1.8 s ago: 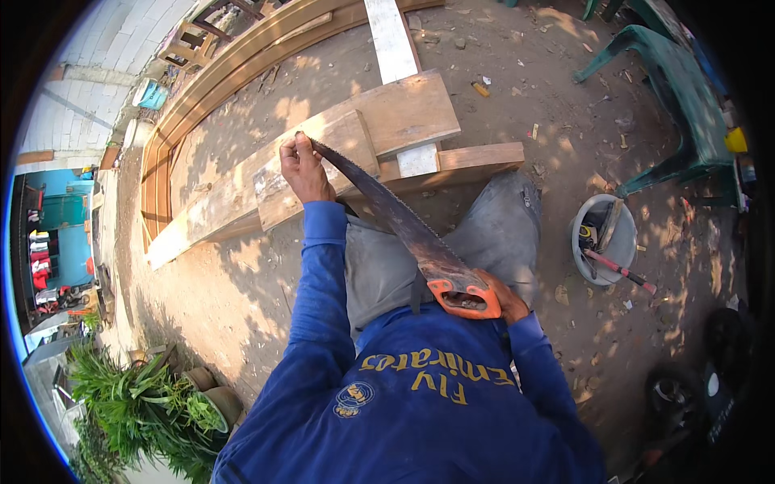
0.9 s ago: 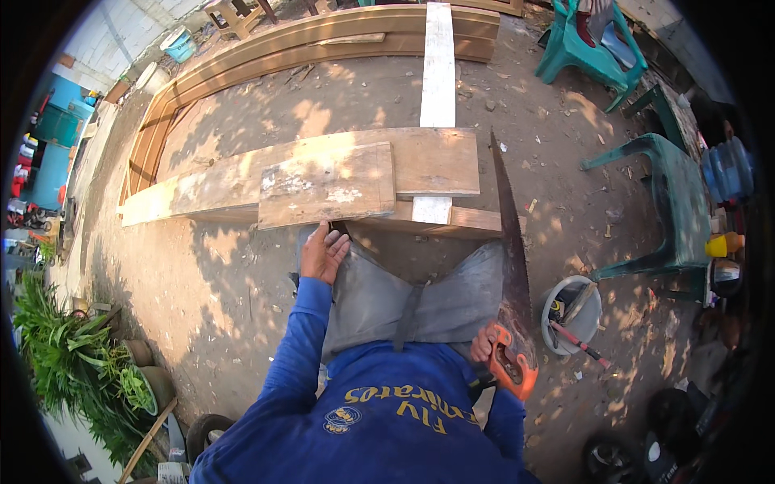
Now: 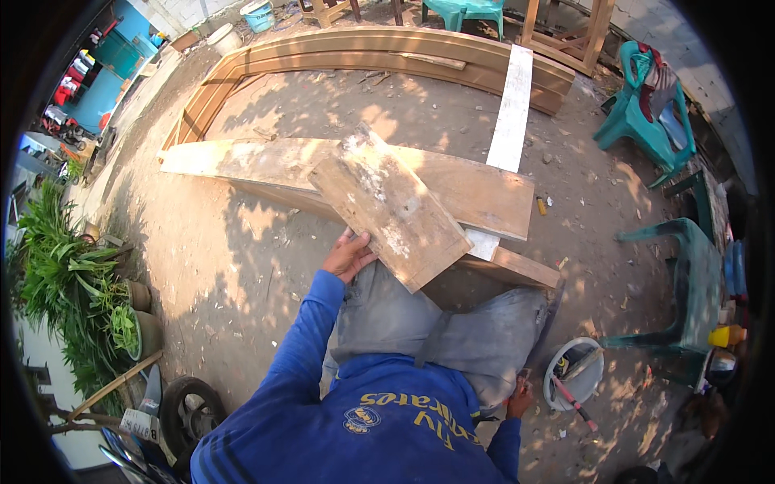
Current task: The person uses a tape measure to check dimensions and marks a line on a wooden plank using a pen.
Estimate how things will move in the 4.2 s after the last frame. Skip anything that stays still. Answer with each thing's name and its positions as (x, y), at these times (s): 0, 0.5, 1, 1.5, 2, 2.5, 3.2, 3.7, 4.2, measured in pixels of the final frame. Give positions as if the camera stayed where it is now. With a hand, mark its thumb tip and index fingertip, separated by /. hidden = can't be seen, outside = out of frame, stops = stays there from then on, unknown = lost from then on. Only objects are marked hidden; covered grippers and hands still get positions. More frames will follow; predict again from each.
hand saw with orange handle: (539, 339) (530, 347) (528, 354) stops
short wooden plank with white stains: (387, 208) (417, 228) (436, 250) (436, 241) (440, 227) (437, 229) (564, 282) (519, 265) (497, 260)
long wide wooden plank: (312, 163) (312, 163) (312, 163) (312, 163) (359, 171) (355, 166) (334, 168) (283, 174) (251, 178)
left hand: (365, 233)/(364, 218) (381, 248)/(390, 234) (393, 242)/(403, 236) (390, 218)/(407, 225) (400, 207)/(410, 212) (401, 207)/(406, 211) (379, 196)/(379, 199) (315, 195)/(318, 198) (256, 198)/(258, 202)
right hand: (521, 378)/(520, 379) (528, 370)/(531, 372) (489, 306)/(477, 293) (475, 284)/(460, 275) (462, 240)/(454, 235) (458, 256)/(454, 249) (570, 364)/(575, 344) (554, 345)/(549, 334) (540, 338)/(534, 324)

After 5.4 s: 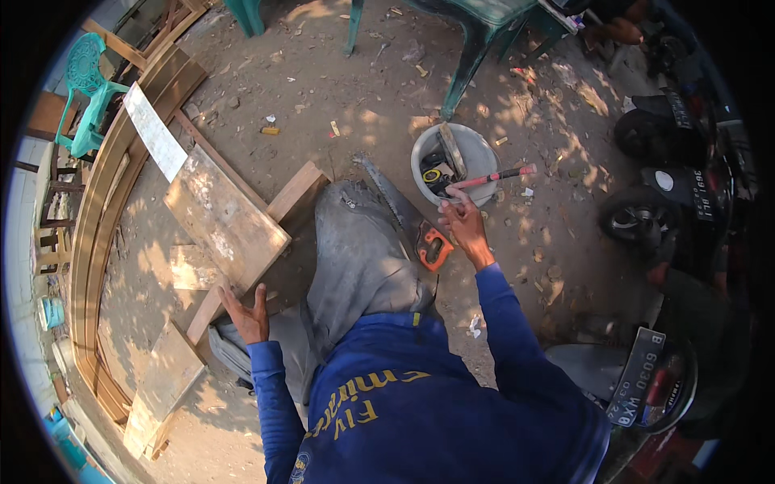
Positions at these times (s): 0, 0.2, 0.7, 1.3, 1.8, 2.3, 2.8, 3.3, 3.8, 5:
black and yellow tape measure: (432, 177) (432, 177) (440, 170) (317, 321) (292, 332) (259, 324) (244, 290) (229, 299) (233, 296) (244, 296)
left hand: (262, 288)/(227, 280) (276, 302)/(239, 286) (327, 325)/(301, 304) (345, 327)/(314, 285) (305, 323)/(294, 306) (274, 306)/(274, 309) (247, 288)/(246, 285) (235, 296)/(232, 292) (236, 296)/(235, 291) (244, 294)/(246, 288)
right hand: (447, 198)/(447, 196) (474, 167)/(475, 167) (439, 170)/(447, 163) (327, 305)/(319, 302) (317, 318)/(318, 307) (312, 250)/(319, 249) (379, 235)/(390, 210) (468, 178)/(468, 170) (433, 169)/(435, 171) (445, 137)/(444, 142)

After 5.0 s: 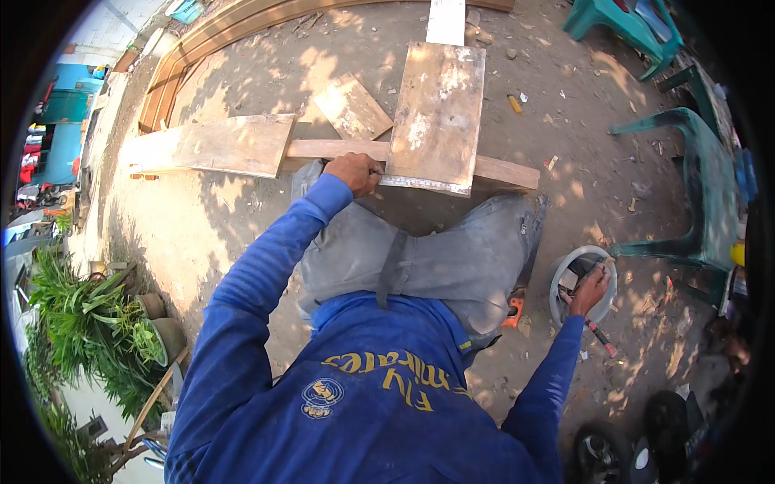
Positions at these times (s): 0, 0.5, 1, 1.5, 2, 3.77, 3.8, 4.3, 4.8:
black and yellow tape measure: (369, 177) (384, 174) (388, 175) (388, 176) (388, 175) (393, 78) (392, 79) (400, 83) (403, 84)
blue pen: hidden (483, 161) (457, 165) (455, 167) (455, 165) (535, 233) (536, 231) (465, 54) (460, 66)
left hand: (375, 178)/(379, 175) (382, 174)/(384, 173) (385, 176)/(383, 170) (386, 177)/(384, 170) (384, 176)/(386, 173) (394, 78)/(396, 77) (393, 79)/(394, 78) (398, 78)/(398, 81) (402, 79)/(399, 80)
right hand: (605, 264)/(599, 265) (464, 155)/(462, 161) (441, 171)/(445, 173) (440, 173)/(444, 175) (439, 173)/(441, 174) (533, 222)/(532, 214) (532, 219)/(530, 211) (452, 54)/(452, 58) (450, 69)/(452, 72)

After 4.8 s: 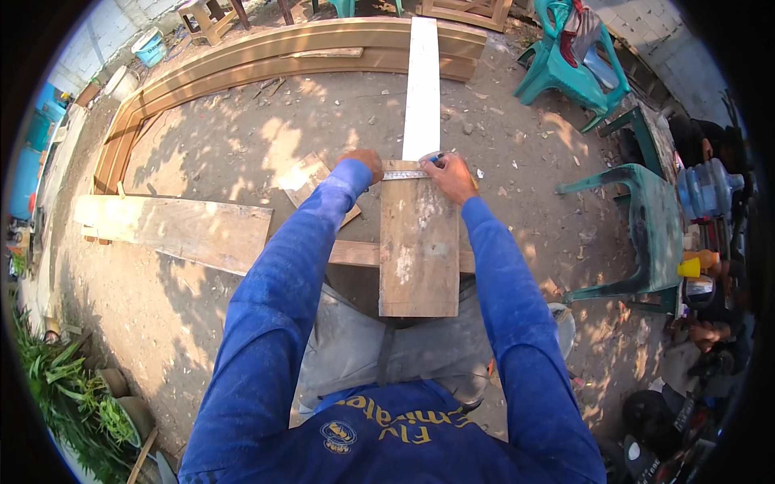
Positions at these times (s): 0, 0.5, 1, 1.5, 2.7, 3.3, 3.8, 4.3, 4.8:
short wooden plank with white stains: (419, 238) (419, 238) (419, 238) (419, 238) (399, 246) (352, 174) (383, 170) stops
long white board: (423, 111) (423, 111) (423, 111) (423, 111) (423, 111) (424, 141) (425, 158) (429, 160) (432, 161)
black and yellow tape measure: (375, 174) (376, 173) (376, 173) (376, 176) (263, 316) hidden hidden hidden hidden
blue pen: (434, 159) (433, 160) (432, 160) (500, 249) (464, 289) (440, 223) (439, 212) stops
left hand: (376, 171)/(371, 169) (377, 171)/(372, 169) (376, 172)/(372, 169) (373, 175)/(372, 173) (266, 306)/(265, 310) (328, 189)/(326, 187) (370, 179)/(362, 182) (396, 189)/(389, 182) (401, 189)/(394, 182)
right hand: (425, 163)/(424, 164) (424, 165)/(423, 163) (422, 165)/(422, 164) (487, 240)/(491, 237) (453, 281)/(449, 275) (420, 212)/(437, 209) (431, 211)/(443, 204) (431, 208)/(447, 203) (431, 209)/(450, 204)

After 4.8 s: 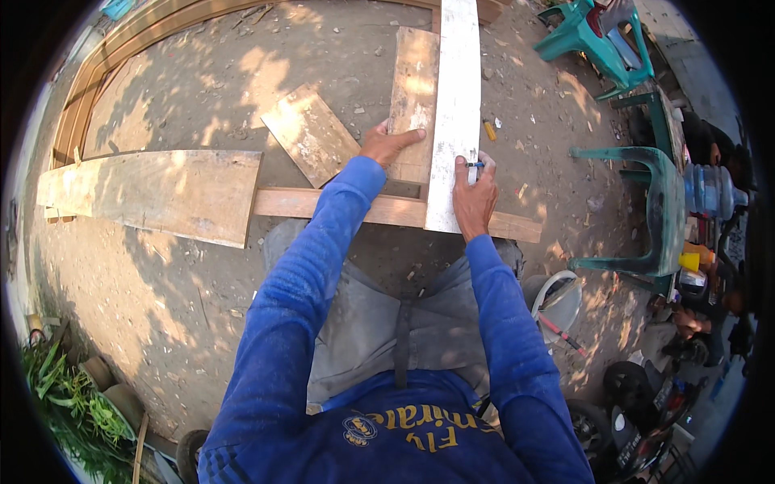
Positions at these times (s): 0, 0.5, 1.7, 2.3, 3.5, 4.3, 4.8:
long white board: (458, 103) (459, 86) (457, 103) (459, 93) (458, 99) (456, 92) (456, 81)
blue pen: (475, 165) (473, 169) (474, 169) (474, 170) (474, 171) (475, 168) (482, 34)
right hand: (463, 159)/(482, 155) (460, 161)/(477, 157) (462, 161)/(477, 158) (462, 161)/(477, 159) (463, 163)/(479, 159) (461, 164)/(481, 158) (474, 29)/(475, 39)

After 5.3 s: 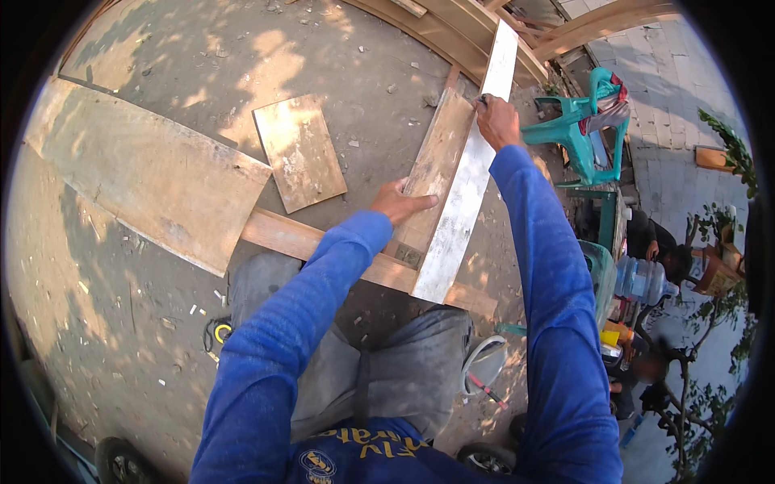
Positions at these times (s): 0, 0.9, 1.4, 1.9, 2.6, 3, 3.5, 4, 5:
short wooden plank with white stains: (437, 169) (438, 169) (433, 168) (435, 167) (412, 153) (377, 124) (362, 104) (384, 125) (384, 125)
small wooden offcut board: (299, 154) (299, 154) (299, 154) (299, 154) (299, 154) (299, 154) (299, 154) (306, 148) (350, 113)
blue pen: (482, 100) (436, 246) (451, 164) (511, 103) (465, 262) (462, 257) (457, 265) (464, 267) (458, 257)
left hand: (436, 199)/(421, 183) (439, 195)/(418, 182) (430, 196)/(414, 184) (427, 196)/(416, 185) (386, 163)/(366, 154) (327, 120)/(312, 128) (347, 103)/(314, 112) (274, 150)/(249, 157) (308, 104)/(293, 112)
right hand: (476, 103)/(481, 104) (430, 247)/(435, 251) (449, 169)/(457, 172) (505, 100)/(503, 94) (457, 258)/(469, 252) (456, 256)/(467, 250) (450, 261)/(461, 254) (454, 263)/(466, 257) (449, 257)/(462, 251)

